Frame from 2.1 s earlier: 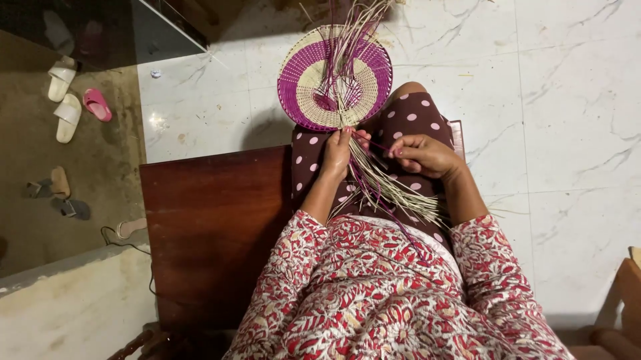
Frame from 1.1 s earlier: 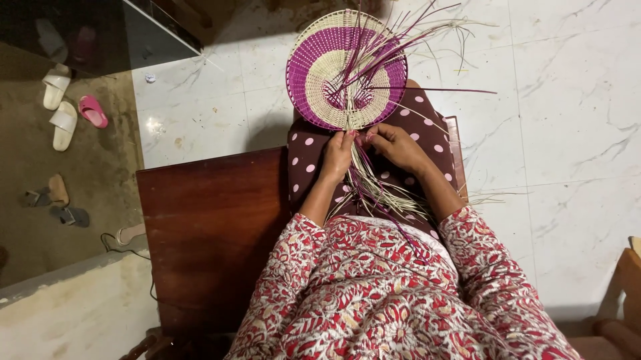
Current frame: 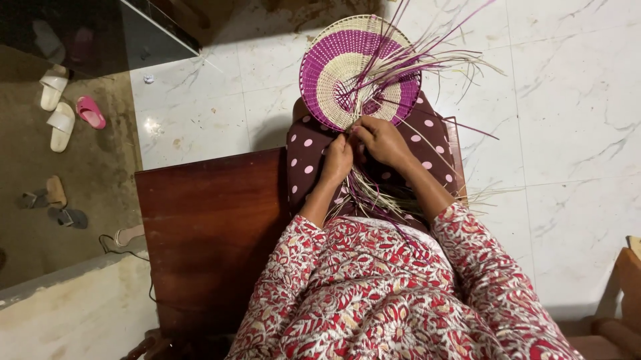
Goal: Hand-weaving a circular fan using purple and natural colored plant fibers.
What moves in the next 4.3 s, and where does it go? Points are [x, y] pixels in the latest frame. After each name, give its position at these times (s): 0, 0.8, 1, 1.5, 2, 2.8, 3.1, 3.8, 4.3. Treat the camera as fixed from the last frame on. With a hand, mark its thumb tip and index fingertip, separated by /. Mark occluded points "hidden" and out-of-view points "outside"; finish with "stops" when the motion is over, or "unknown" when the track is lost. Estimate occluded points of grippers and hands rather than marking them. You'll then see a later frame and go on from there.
purple and cream woven fan with loose fibers: [360, 76] [352, 71] [350, 69] [377, 61] [397, 71] [413, 75] [409, 74] [385, 67] [384, 77]
left hand: [349, 143]/[353, 145] [350, 140]/[356, 136] [353, 131]/[361, 142] [371, 130]/[378, 139] [383, 139]/[389, 137] [389, 144]/[394, 145] [389, 142]/[396, 144] [367, 130]/[373, 139] [353, 130]/[358, 134]
right hand: [351, 129]/[349, 131] [351, 135]/[345, 149] [367, 139]/[365, 145] [371, 135]/[370, 143] [376, 144]/[376, 144] [416, 178]/[414, 176] [404, 157]/[401, 153] [377, 127]/[374, 119] [382, 133]/[384, 130]

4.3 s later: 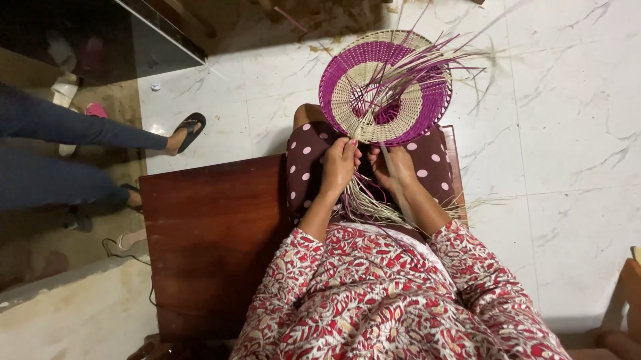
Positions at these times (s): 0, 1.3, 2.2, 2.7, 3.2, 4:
purple and cream woven fan with loose fibers: [385, 90] [364, 94] [380, 105] [395, 108] [402, 113] [412, 133]
left hand: [354, 141]/[359, 145] [345, 138]/[352, 144] [355, 149]/[359, 154] [361, 144]/[364, 156] [358, 150]/[364, 158] [354, 161]/[357, 163]
right hand: [383, 144]/[384, 141] [369, 149]/[369, 136] [376, 157]/[377, 160] [379, 164]/[379, 166] [384, 156]/[381, 159] [359, 138]/[359, 151]

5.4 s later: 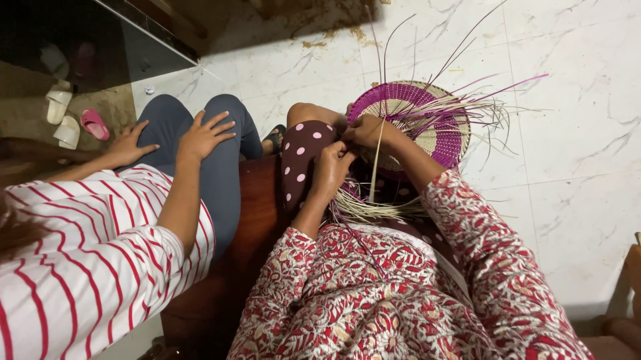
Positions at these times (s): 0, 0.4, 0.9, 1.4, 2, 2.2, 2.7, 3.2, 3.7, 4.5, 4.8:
right hand: [338, 140]/[343, 144] [367, 135]/[361, 139] [369, 170]/[369, 172] [371, 170]/[367, 170] [366, 165]/[362, 164] [363, 161]/[361, 160] [359, 156]/[359, 156] [360, 150]/[360, 153] [363, 153]/[367, 156] stops

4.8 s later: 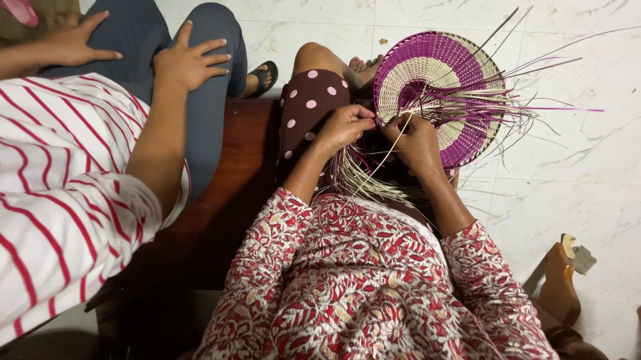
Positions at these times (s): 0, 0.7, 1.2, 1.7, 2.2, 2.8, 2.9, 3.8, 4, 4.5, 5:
purple and cream woven fan with loose fibers: [440, 101] [439, 103] [441, 103] [437, 110] stops
right hand: [386, 127]/[388, 132] [377, 126]/[381, 128] [375, 140]/[380, 127] [376, 143]/[377, 132] [375, 146]/[381, 131] [380, 141]/[382, 131] [379, 140]/[380, 132] [381, 141]/[382, 133] [384, 141]/[383, 129] [376, 140]/[378, 132] [378, 140]/[380, 133]

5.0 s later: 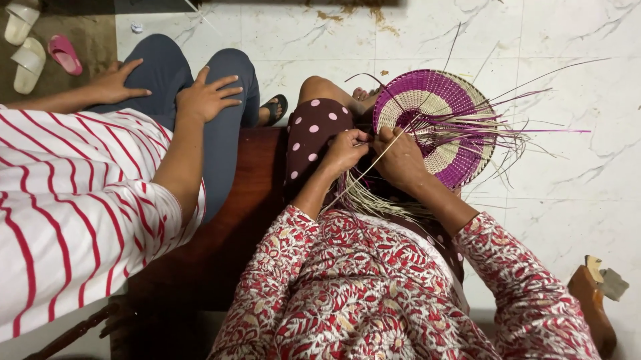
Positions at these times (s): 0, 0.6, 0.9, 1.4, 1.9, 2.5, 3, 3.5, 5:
left hand: [374, 147]/[374, 140] [369, 147]/[375, 136] [371, 150]/[377, 137] [373, 156]/[374, 144] [376, 155]/[376, 151] [375, 150]/[376, 137] [374, 152]/[373, 142] [366, 156]/[369, 147] [370, 149]/[369, 155]
right hand: [377, 157]/[379, 151] [373, 161]/[378, 159] [384, 149]/[388, 143] [374, 140]/[375, 141] [379, 100]/[387, 87] [376, 133]/[380, 130] [376, 127]/[379, 128] [363, 130]/[365, 129] [504, 106]/[498, 113]

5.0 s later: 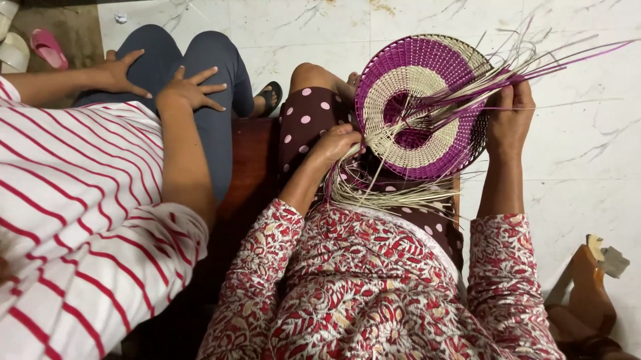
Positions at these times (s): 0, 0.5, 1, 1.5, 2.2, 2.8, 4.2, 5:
purple and cream woven fan with loose fibers: [425, 107] [421, 106] [417, 95] [412, 93] [381, 58] [347, 39] [372, 45] [363, 54]
left hand: [364, 136]/[364, 143] [360, 139]/[367, 147] [343, 119]/[347, 122] [360, 138]/[354, 140] [353, 124]/[359, 134] [353, 111]/[355, 107] [368, 133]/[352, 111] [368, 161]/[373, 156]
right hand: [505, 85]/[499, 93] [500, 82]/[496, 95] [493, 69]/[489, 77] [488, 64]/[484, 67] [487, 57]/[499, 44] [381, 122]/[396, 95] [361, 115]/[360, 115] [354, 111]/[355, 111]

